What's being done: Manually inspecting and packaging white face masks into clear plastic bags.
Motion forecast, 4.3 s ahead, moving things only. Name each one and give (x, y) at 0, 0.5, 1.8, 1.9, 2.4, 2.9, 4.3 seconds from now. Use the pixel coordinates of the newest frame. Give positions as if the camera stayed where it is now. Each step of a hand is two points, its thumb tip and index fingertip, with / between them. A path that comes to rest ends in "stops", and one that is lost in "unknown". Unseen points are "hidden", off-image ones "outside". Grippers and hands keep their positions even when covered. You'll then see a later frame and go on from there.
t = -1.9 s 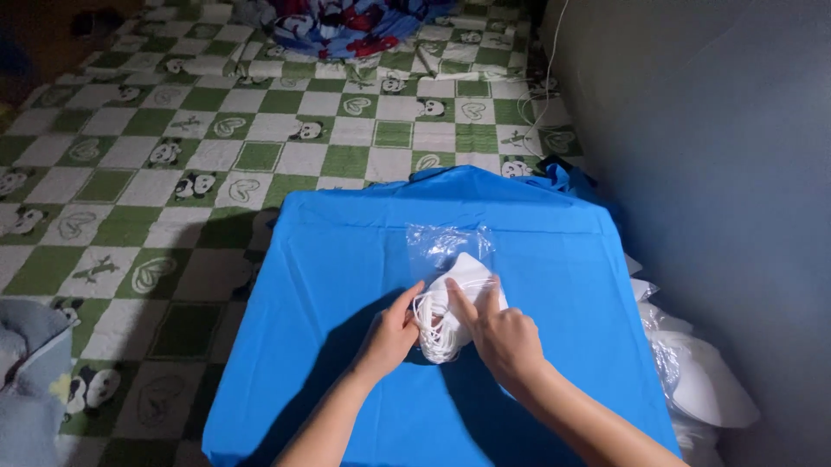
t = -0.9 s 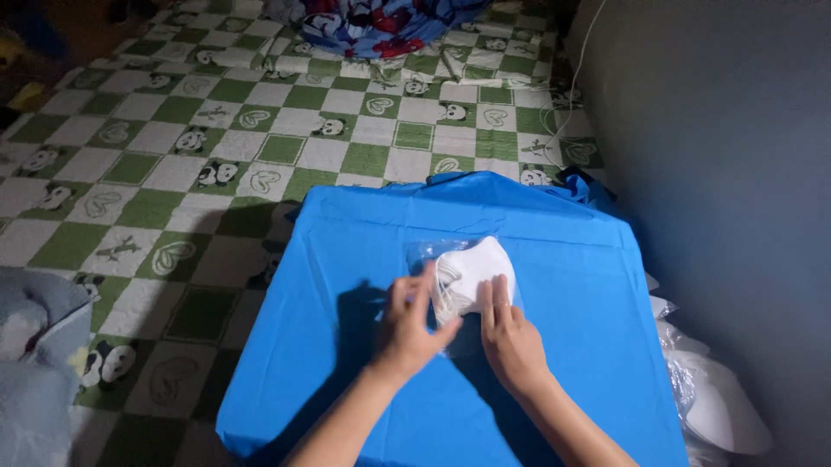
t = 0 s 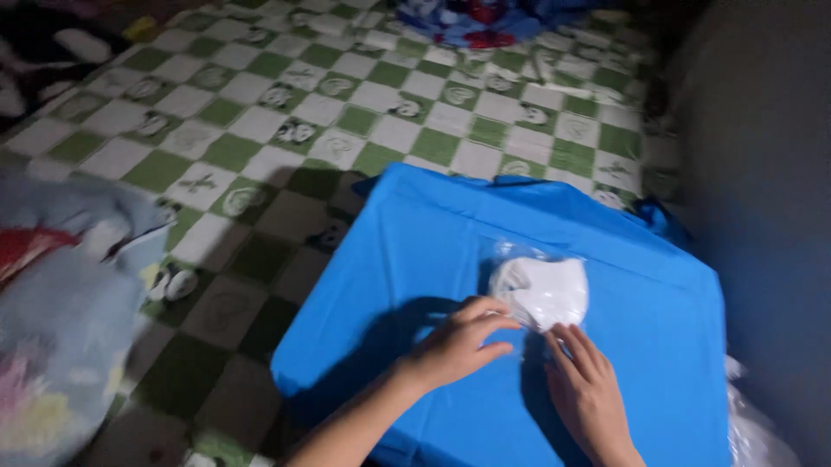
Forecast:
left hand: (495, 338)/(503, 323) (249, 322)/(237, 307) unknown
right hand: (548, 371)/(548, 333) (552, 357)/(549, 324) (574, 350)/(572, 328) (568, 353)/(566, 328) (560, 367)/(556, 333) (568, 372)/(572, 330) (575, 335)/(581, 329)

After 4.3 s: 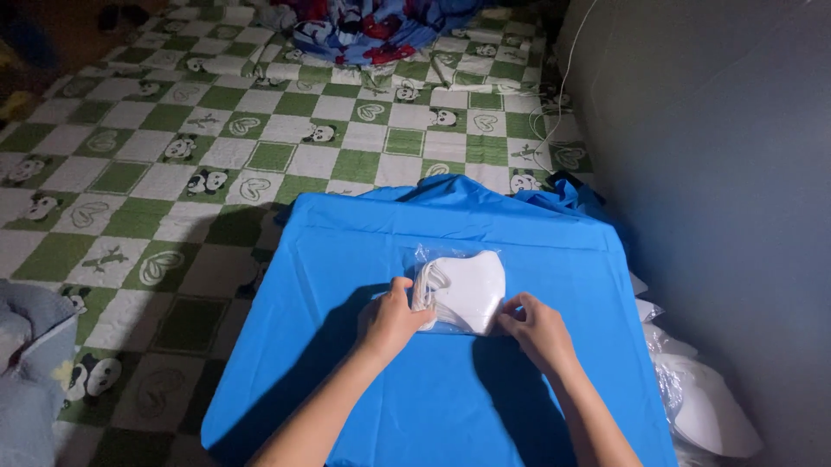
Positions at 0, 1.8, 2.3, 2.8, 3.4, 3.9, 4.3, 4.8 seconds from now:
small stack of white face masks: (461, 291) (686, 323) stops
clear plastic bag: (458, 289) (684, 323) stops
clear plastic bag: hidden hidden hidden hidden (525, 296) (418, 220) (350, 259) (361, 260)
large stack of white face masks: hidden hidden hidden hidden (506, 380) (486, 336) (573, 252) (582, 278)
left hand: (431, 314)/(412, 296) (436, 300)/(429, 268) (434, 304)/(428, 272) (467, 331)/(471, 305) (497, 338)/(495, 310) (393, 228)/(389, 222) (344, 245)/(316, 234) (368, 253)/(343, 219)

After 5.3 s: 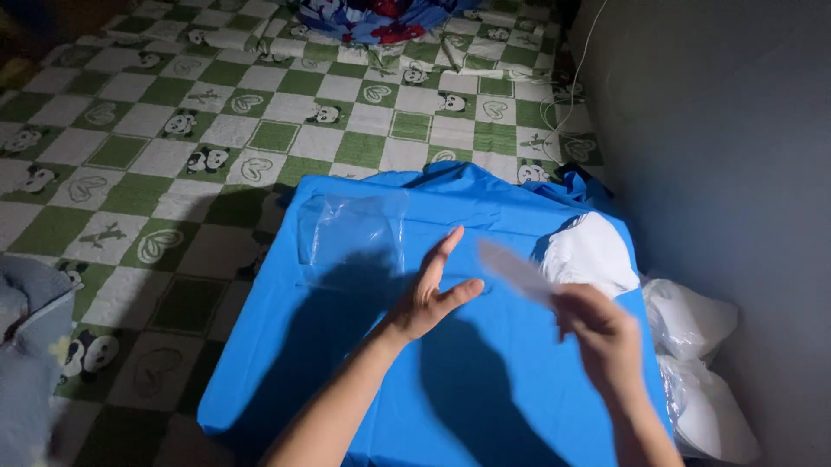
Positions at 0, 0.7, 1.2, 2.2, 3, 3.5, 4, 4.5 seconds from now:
white face mask: (517, 272) (478, 289) (482, 300) (482, 300) hidden hidden hidden hidden
white face mask: hidden hidden hidden (609, 248) (487, 290) (482, 299) stops
left hand: (480, 292)/(462, 236) (429, 289)/(436, 278) (436, 302)/(439, 281) (434, 276)/(440, 269) (458, 302)/(451, 259) (438, 302)/(443, 282) (441, 299)/(440, 278) (446, 295)/(441, 279)
right hand: (564, 309)/(556, 286) (508, 323)/(502, 304) (547, 317)/(545, 303) (624, 267)/(632, 272) (525, 309)/(527, 276) (512, 323)/(512, 288) (537, 320)/(531, 296) (599, 263)/(630, 258)

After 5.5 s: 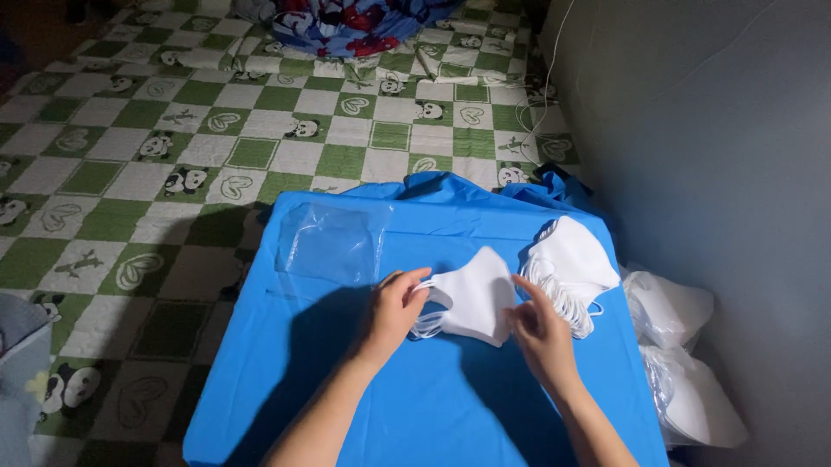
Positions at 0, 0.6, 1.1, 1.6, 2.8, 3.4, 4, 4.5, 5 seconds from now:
white face mask: hidden hidden hidden (578, 253) (470, 302) stops
white face mask: hidden hidden hidden hidden hidden hidden (572, 254) (575, 256) (538, 268)
left hand: (426, 296)/(428, 274) (414, 310)/(423, 295) (430, 305)/(422, 284) (430, 305)/(423, 285) (423, 309)/(428, 289) (423, 313)/(424, 289) (430, 300)/(426, 280) (431, 298)/(431, 281) (449, 302)/(448, 274)
right hand: (506, 315)/(511, 277) (501, 324)/(494, 304) (571, 285)/(587, 257) (581, 269)/(608, 257) (504, 323)/(502, 291) (508, 327)/(500, 303) (581, 271)/(608, 254) (596, 268)/(605, 266) (578, 275)/(578, 275)

